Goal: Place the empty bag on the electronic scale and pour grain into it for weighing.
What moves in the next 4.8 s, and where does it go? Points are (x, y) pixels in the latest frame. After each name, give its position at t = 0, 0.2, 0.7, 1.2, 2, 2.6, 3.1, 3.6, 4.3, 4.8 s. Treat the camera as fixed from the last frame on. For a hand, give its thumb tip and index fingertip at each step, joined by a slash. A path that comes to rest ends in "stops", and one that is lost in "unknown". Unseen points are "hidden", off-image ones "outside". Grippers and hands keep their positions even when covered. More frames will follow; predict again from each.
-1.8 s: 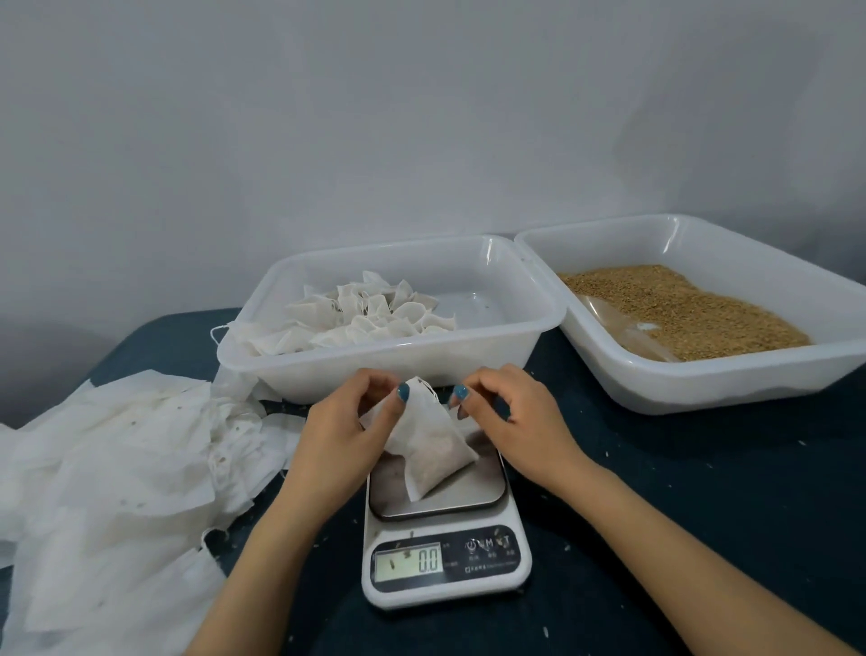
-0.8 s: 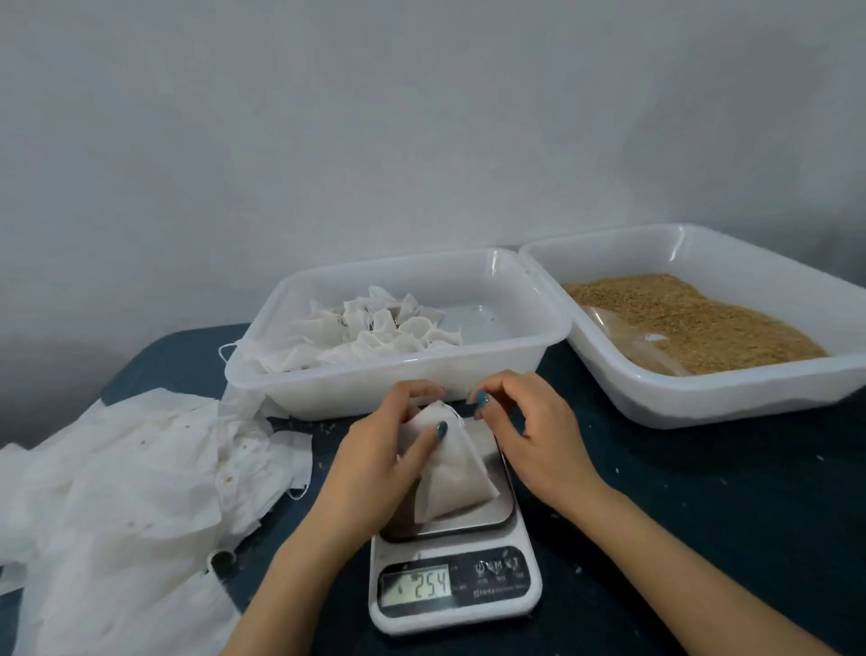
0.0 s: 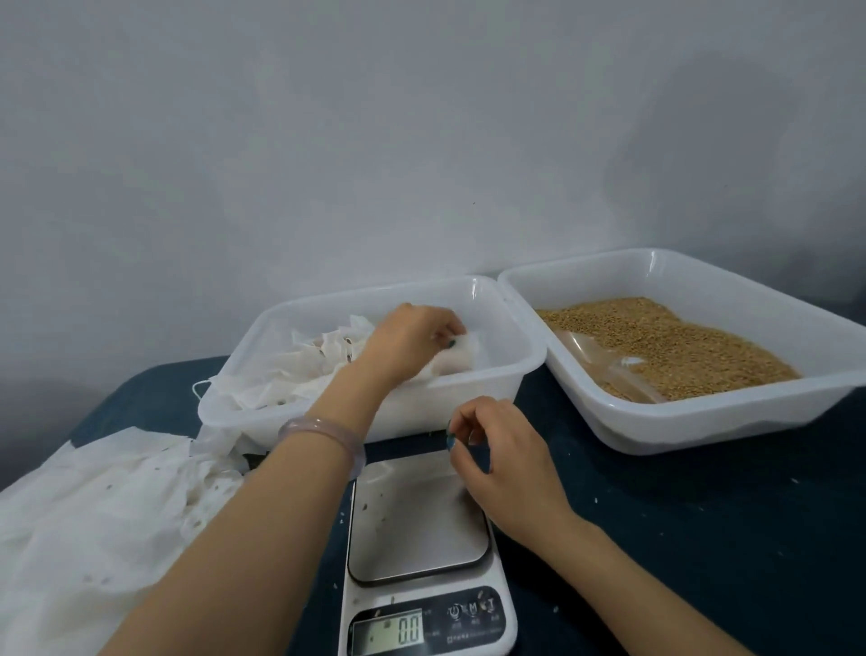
small white drawstring bag: (451, 356) (452, 362) (434, 369) stops
small white drawstring bag: hidden hidden hidden (238, 453) (398, 417) (407, 394) (428, 425) (423, 453) (417, 469) (432, 486)
left hand: (439, 341)/(457, 335) (451, 362)/(457, 364) (323, 451)/(309, 465) (273, 467)/(269, 471) (356, 380)/(355, 382) (390, 424)/(382, 421) (391, 450)/(403, 438) (431, 456)/(428, 431) (416, 459)/(410, 407) (467, 491)/(452, 419)
right hand: (455, 446)/(452, 438) (454, 444)/(452, 439) (452, 447)/(451, 442) (453, 451)/(451, 444) (433, 438)/(430, 429) (454, 409)/(473, 405) (450, 418)/(437, 427) (434, 442)/(433, 450) (427, 461)/(429, 461) (444, 458)/(452, 464)

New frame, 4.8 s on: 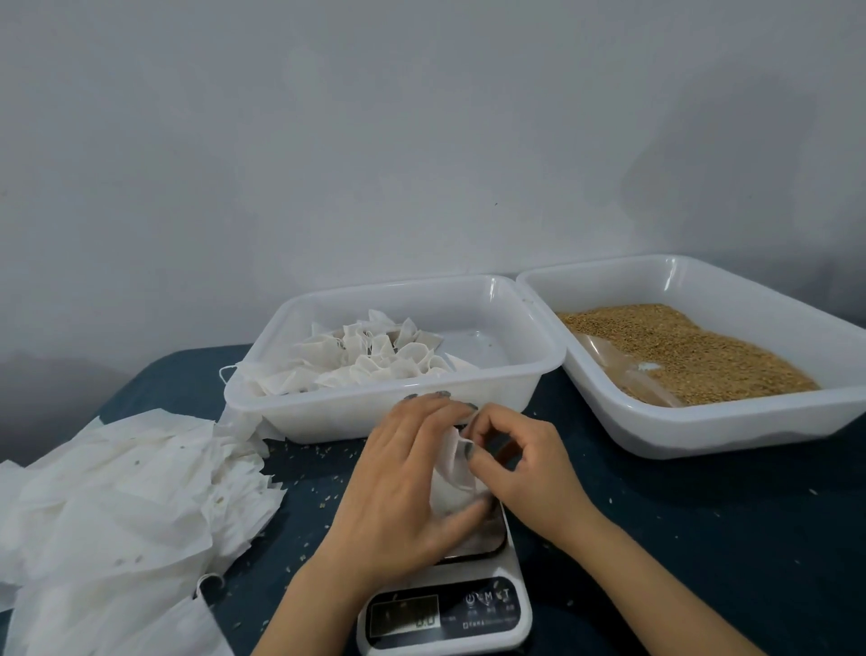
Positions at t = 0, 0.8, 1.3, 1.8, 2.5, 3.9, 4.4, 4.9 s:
small white drawstring bag: (453, 476) (406, 435) (409, 436) (399, 432) (381, 427) (380, 460) (384, 474) (386, 481)
clear plastic scoop: (624, 369) (624, 369) (610, 360) (614, 357) (602, 342) (439, 397) (433, 402) (428, 397)
left hand: (487, 483)/(474, 412) (421, 452)/(408, 414) (423, 455)/(414, 413) (410, 444)/(403, 411) (393, 421)/(392, 399) (395, 467)/(384, 435) (409, 467)/(398, 439) (419, 463)/(406, 426)
right hand: (465, 450)/(473, 456) (599, 310)/(600, 299) (633, 390)/(640, 382) (656, 365)/(660, 363) (601, 346)/(615, 363) (489, 367)/(471, 343) (483, 363)/(465, 336) (476, 354)/(462, 321)

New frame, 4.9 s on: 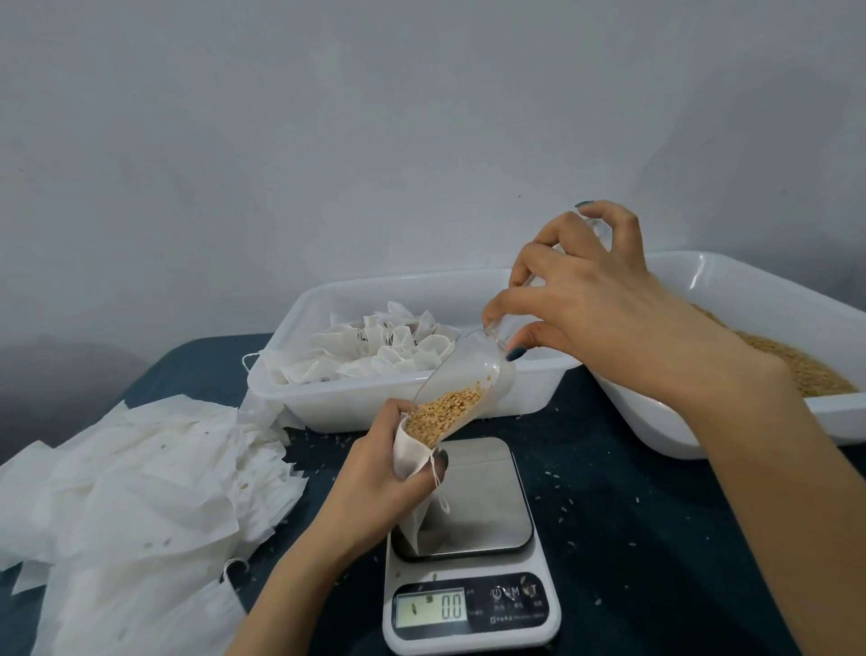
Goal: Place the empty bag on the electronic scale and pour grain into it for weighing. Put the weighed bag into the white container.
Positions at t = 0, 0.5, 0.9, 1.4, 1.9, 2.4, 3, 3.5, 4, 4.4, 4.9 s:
small white drawstring bag: (413, 473) (411, 473) (408, 468) (381, 446) (446, 445) (442, 467) (444, 469) (447, 470) (451, 468) (452, 454) (465, 438)
clear plastic scoop: (464, 388) (458, 387) (466, 378) (562, 297) (624, 353) (641, 361) stops
left hand: (448, 455)/(433, 418) (441, 451)/(428, 426) (436, 446)/(423, 431) (382, 399)/(393, 426) (433, 388)/(454, 413) (398, 408)/(413, 423) (395, 420)/(396, 424) (420, 431)/(415, 429) (422, 429)/(409, 454) (459, 388)/(440, 408) (468, 382)/(462, 381)
right hand: (507, 346)/(493, 313) (514, 333)/(505, 301) (536, 352)/(519, 324) (595, 309)/(601, 315) (656, 367)/(660, 375) (507, 371)/(501, 372) (506, 400)/(517, 422) (507, 402)/(520, 424) (474, 415)/(479, 416) (410, 486)/(417, 421) (428, 451)/(429, 433)

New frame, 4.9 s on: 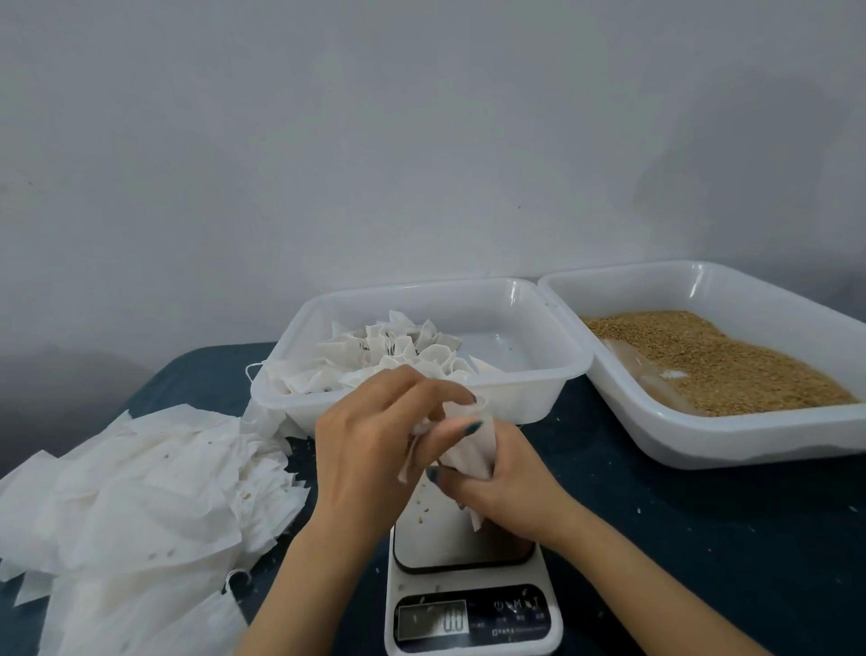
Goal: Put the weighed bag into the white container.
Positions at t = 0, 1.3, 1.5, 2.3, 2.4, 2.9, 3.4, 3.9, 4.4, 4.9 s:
small white drawstring bag: (467, 449) (653, 378) (650, 380) (634, 324) (607, 329) (458, 438) (458, 483) (448, 495) (448, 495) (452, 501)
left hand: (470, 393)/(463, 392) (337, 383)/(387, 387) (354, 384)/(389, 395) (377, 397)/(405, 405) (399, 395)/(408, 401) (475, 441)/(463, 425) (441, 434)/(456, 438) (416, 429)/(422, 423) (407, 422)/(411, 425) (442, 460)/(423, 461)
right hand: (430, 461)/(431, 444) (667, 396)/(683, 396) (667, 396)/(681, 393) (597, 317)/(603, 334) (558, 323)/(570, 329) (425, 466)/(458, 422) (483, 411)/(464, 427) (507, 406)/(502, 443) (509, 407)/(509, 452) (501, 409)/(504, 452)

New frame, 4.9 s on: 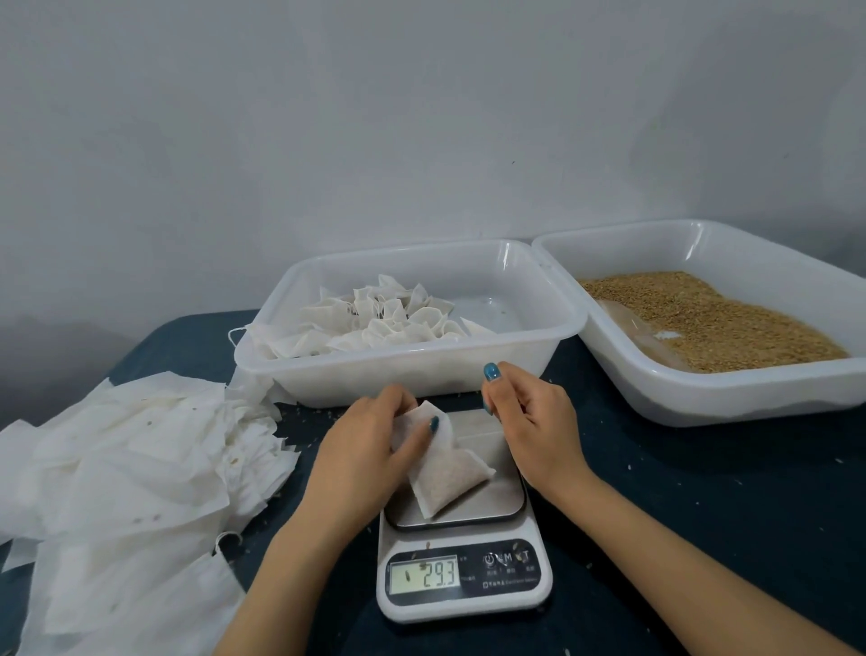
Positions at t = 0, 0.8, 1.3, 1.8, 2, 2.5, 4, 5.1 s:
small white drawstring bag: (442, 461) (403, 297) (484, 330) stops
left hand: (432, 421)/(414, 423) (394, 246)/(384, 228) (477, 328)/(493, 324) (460, 359)/(462, 362) (351, 381)/(346, 395) (215, 405)/(229, 429) (236, 437)/(187, 442) (215, 338)/(202, 345)
right hand: (492, 368)/(496, 412) (489, 370)/(493, 413) (481, 381)/(487, 419) (469, 410)/(494, 436) (469, 410)/(499, 438) (467, 406)/(493, 437) stops

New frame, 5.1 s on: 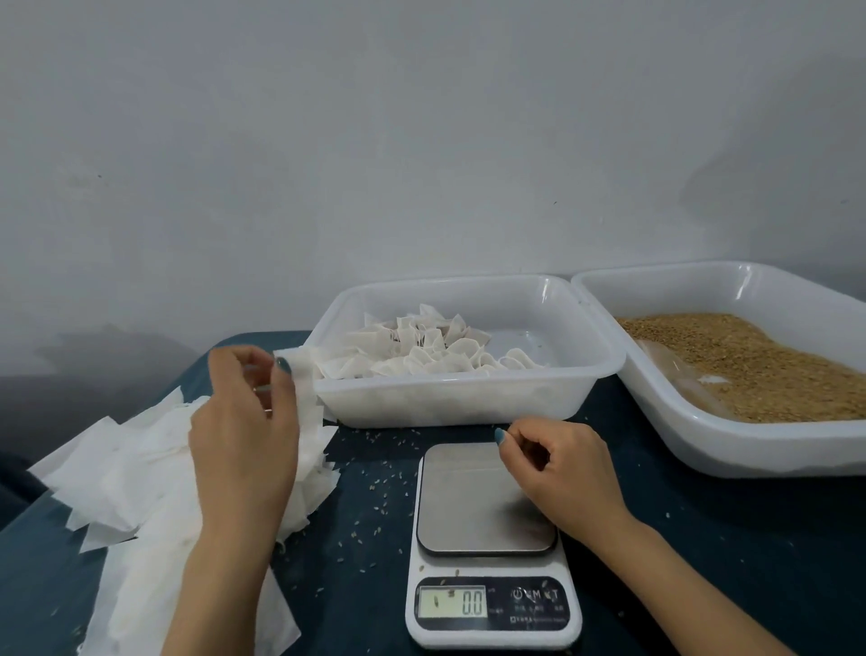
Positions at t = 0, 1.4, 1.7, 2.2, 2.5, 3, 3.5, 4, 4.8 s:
small white drawstring bag: (295, 385) (467, 416) (465, 415) (463, 420) (460, 422) (467, 428) (464, 430) (471, 432) (472, 441)
left hand: (279, 359)/(268, 364) (467, 422)/(471, 403) (462, 420)/(468, 403) (461, 426)/(473, 407) (453, 430)/(475, 412) (496, 438)/(487, 418) (482, 425)/(482, 425) (466, 416)/(464, 417) (461, 414)/(451, 424)
right hand: (502, 435)/(522, 469) (512, 412)/(516, 403) (512, 415)/(518, 406) (503, 421)/(517, 408) (498, 425)/(512, 408) (495, 432)/(494, 422) (494, 429)/(490, 425) (500, 430)/(508, 425) (466, 452)/(466, 442)

